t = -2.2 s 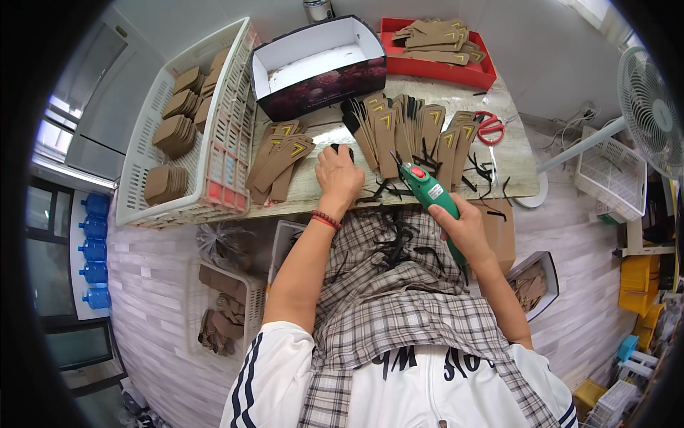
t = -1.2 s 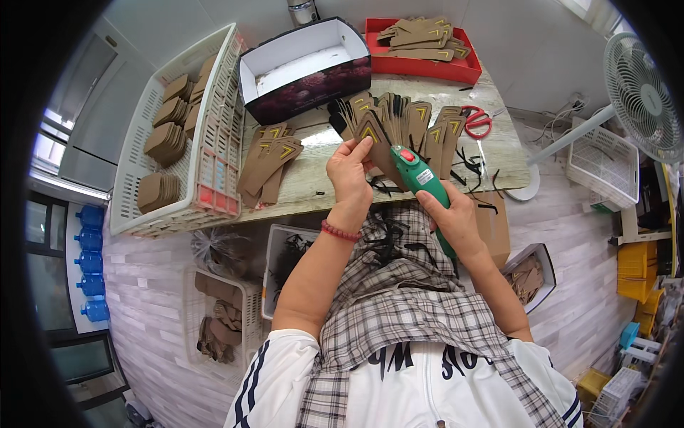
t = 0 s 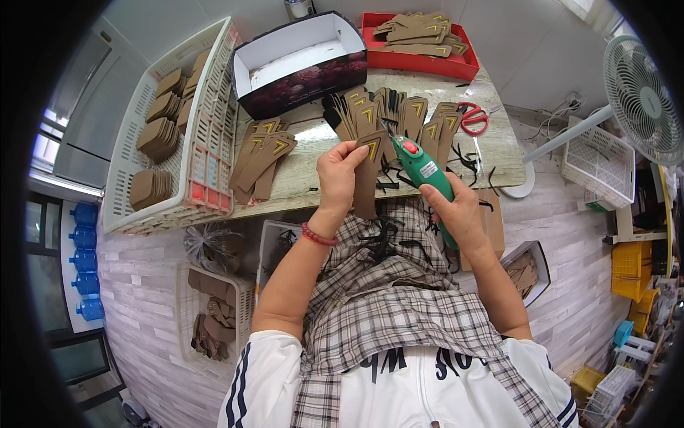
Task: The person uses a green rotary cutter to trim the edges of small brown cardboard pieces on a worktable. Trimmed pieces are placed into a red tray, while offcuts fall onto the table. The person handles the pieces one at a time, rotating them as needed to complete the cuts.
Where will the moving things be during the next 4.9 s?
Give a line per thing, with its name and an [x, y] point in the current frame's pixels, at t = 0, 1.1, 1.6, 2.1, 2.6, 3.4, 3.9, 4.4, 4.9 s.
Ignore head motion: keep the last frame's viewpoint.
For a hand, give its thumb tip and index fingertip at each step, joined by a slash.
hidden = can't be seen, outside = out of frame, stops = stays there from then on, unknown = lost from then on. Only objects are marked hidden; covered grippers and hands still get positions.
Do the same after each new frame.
green electric cutter: [424, 171] [421, 188] [410, 179] [409, 178] [409, 174] [418, 168] [419, 168] [418, 175] [413, 176]
brown cardboard piece with yellow chevron: [367, 173] [264, 171] stops
brown cardboard piece with yellow chevron: hidden [340, 131] [338, 137] [327, 144] [365, 144] [392, 172] [371, 174] [346, 176] [334, 169]
left hand: [364, 147]/[368, 145] [345, 124]/[327, 119] [317, 125]/[320, 126] [318, 132]/[317, 132] [349, 131]/[346, 130] [378, 152]/[377, 153] [367, 149]/[367, 147] [352, 147]/[355, 148] [344, 146]/[345, 148]
right hand: [423, 189]/[429, 183] [421, 204]/[426, 198] [410, 195]/[417, 191] [410, 195]/[417, 192] [409, 189]/[415, 187] [415, 184]/[421, 180] [417, 186]/[422, 182] [418, 194]/[424, 184] [414, 196]/[423, 184]

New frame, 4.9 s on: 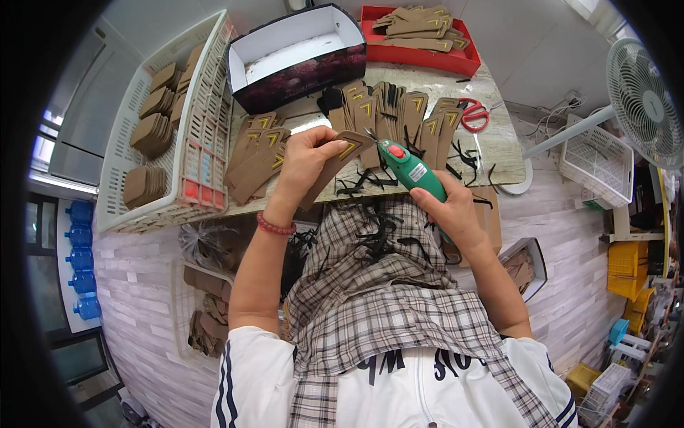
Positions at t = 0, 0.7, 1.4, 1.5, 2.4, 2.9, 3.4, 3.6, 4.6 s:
green electric cutter: [413, 173] [417, 165] [411, 167] [411, 166] [413, 166] [406, 165] [402, 162] [408, 162] [420, 161]
brown cardboard piece with yellow chevron: [331, 166] [391, 164] [379, 158] [381, 161] [280, 165] stops
brown cardboard piece with yellow chevron: [337, 119] [337, 119] [337, 119] [337, 119] [337, 119] [313, 120] [360, 131] [375, 136] [366, 164]
left hand: [342, 142]/[342, 145] [374, 142]/[373, 145] [362, 138]/[367, 138] [365, 140]/[369, 143] [324, 117]/[308, 112] [305, 109]/[308, 106] [344, 117]/[338, 114] [358, 122]/[352, 120] [363, 133]/[363, 132]
right hand: [414, 194]/[422, 182] [417, 182]/[421, 178] [408, 185]/[417, 180] [409, 184]/[417, 179] [412, 182]/[419, 179] [406, 182]/[413, 178] [401, 179]/[408, 177] [407, 178]/[413, 176] [417, 179]/[424, 173]

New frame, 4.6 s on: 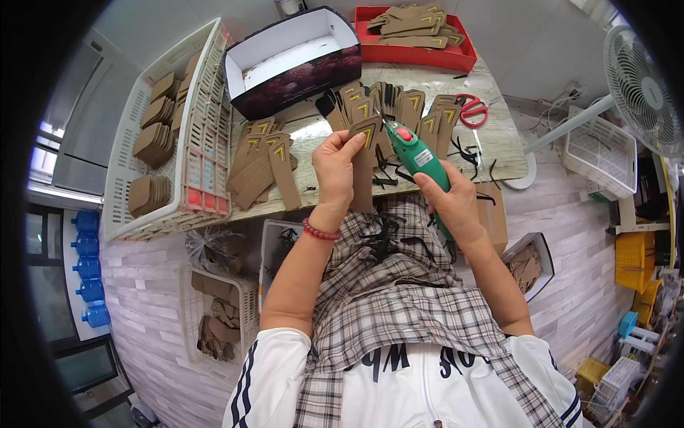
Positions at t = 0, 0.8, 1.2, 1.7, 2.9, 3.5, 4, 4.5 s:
green electric cutter: [419, 159] [411, 173] [414, 174] [402, 165] [420, 159] [422, 163] [411, 169] [412, 173]
brown cardboard piece with yellow chevron: [362, 165] [260, 173] [260, 173] [260, 173] [260, 173] [260, 173] [260, 173] hidden
brown cardboard piece with yellow chevron: hidden [339, 128] [340, 132] [322, 130] [374, 165] [342, 157] [328, 151] [263, 180]
left hand: [361, 134]/[361, 133] [324, 108]/[311, 107] [331, 110]/[317, 107] [306, 111]/[307, 109] [367, 138]/[368, 135] [351, 130]/[356, 131] [338, 136]/[341, 137] [311, 118]/[300, 111]
right hand: [417, 178]/[424, 171] [412, 190]/[418, 184] [414, 191]/[419, 184] [401, 183]/[409, 177] [417, 178]/[425, 171] [421, 184]/[428, 173] [412, 191]/[421, 174] [412, 191]/[418, 183]

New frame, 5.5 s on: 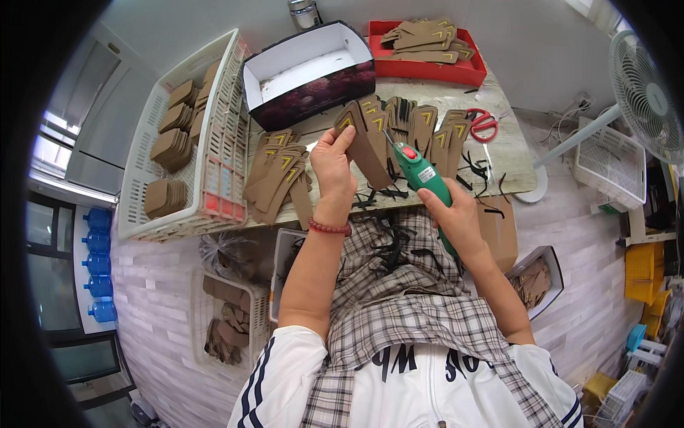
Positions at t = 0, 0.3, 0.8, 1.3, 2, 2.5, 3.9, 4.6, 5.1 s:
green electric cutter: [423, 177] [426, 177] [433, 170] [437, 173] [434, 179] [432, 182] hidden [422, 198] [418, 189]
brown cardboard piece with yellow chevron: [362, 147] [387, 148] [404, 169] [388, 176] [359, 173] [354, 170] [275, 169] stops
brown cardboard piece with yellow chevron: hidden hidden hidden hidden hidden hidden hidden [348, 152] [347, 167]
left hand: [348, 127]/[349, 124] [373, 129]/[370, 126] [394, 144]/[393, 143] [385, 149]/[387, 145] [368, 145]/[372, 147] [365, 148]/[369, 150] [324, 149]/[312, 129] [343, 157]/[338, 142] [333, 148]/[331, 146]
right hand: [420, 194]/[428, 190] [424, 193]/[431, 190] [428, 188]/[435, 185] [434, 192]/[440, 188] [433, 198]/[439, 190] [433, 203]/[440, 192] unknown

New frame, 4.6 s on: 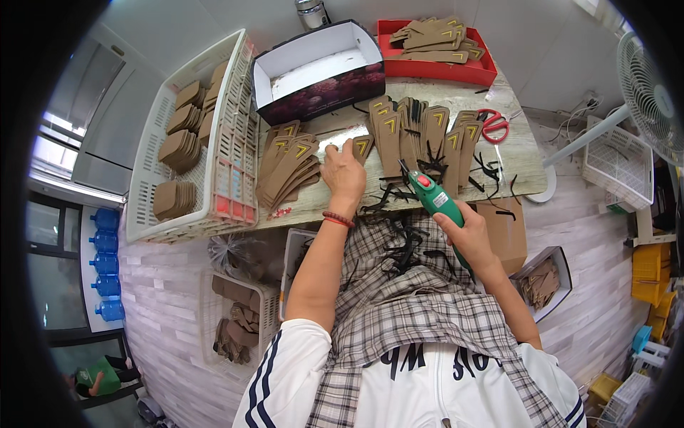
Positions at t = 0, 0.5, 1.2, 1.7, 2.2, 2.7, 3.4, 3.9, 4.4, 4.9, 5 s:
green electric cutter: [435, 200] [431, 191] [438, 190] [441, 185] [447, 185] [448, 187] [440, 195] [431, 188] [435, 195] [423, 191] [425, 191]
brown cardboard piece with yellow chevron: [359, 153] [359, 169] [400, 167] [412, 178] [400, 188] [385, 180] [366, 172] [307, 149] [283, 170] stops
brown cardboard piece with yellow chevron: hidden hidden [352, 178] [352, 178] [352, 178] [352, 178] [352, 178] [352, 178] [360, 182] [383, 169] [388, 169]
left hand: [354, 158]/[349, 143] [344, 150]/[342, 148] [383, 145]/[378, 145] [398, 156]/[395, 155] [393, 159]/[392, 157] [385, 156]/[387, 154] [371, 158]/[373, 159] [306, 144]/[304, 140] [355, 161]/[341, 156] [363, 147]/[364, 149] [370, 147]/[370, 147]
right hand: [436, 217]/[443, 209] [431, 209]/[439, 203] [436, 207]/[441, 203] [439, 202]/[445, 198] [445, 202]/[451, 198] [447, 206]/[452, 198] [443, 217]/[451, 201] [432, 207]/[439, 196] [435, 210]/[441, 206] [424, 210]/[431, 200] [427, 208]/[433, 201]

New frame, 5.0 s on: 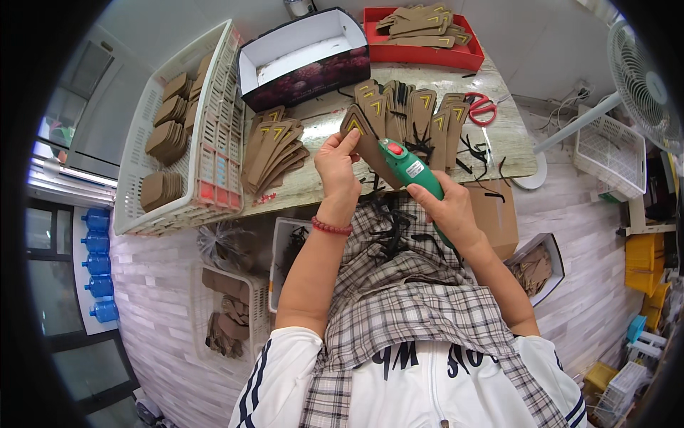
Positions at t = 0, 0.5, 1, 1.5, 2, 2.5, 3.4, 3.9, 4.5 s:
green electric cutter: [410, 171] [420, 164] [424, 167] [424, 169] [424, 169] [426, 172] [411, 173] [437, 176] [434, 174]
brown cardboard piece with yellow chevron: [371, 148] [394, 167] [368, 174] [356, 170] [355, 170] [347, 163] [351, 158] [270, 157] [270, 157]
left hand: [354, 129]/[354, 129] [380, 145]/[382, 145] [364, 142]/[369, 142] [357, 140]/[362, 141] [358, 140]/[363, 144] [356, 141]/[357, 146] [349, 148]/[346, 153] [367, 116]/[358, 98] [373, 121]/[366, 102]
right hand: [412, 188]/[419, 182] [417, 182]/[424, 177] [424, 186]/[429, 180] [425, 188]/[430, 182] [425, 188]/[429, 184] [428, 191]/[433, 184] [414, 192]/[421, 180] [436, 190]/[440, 188] [433, 189]/[437, 186]

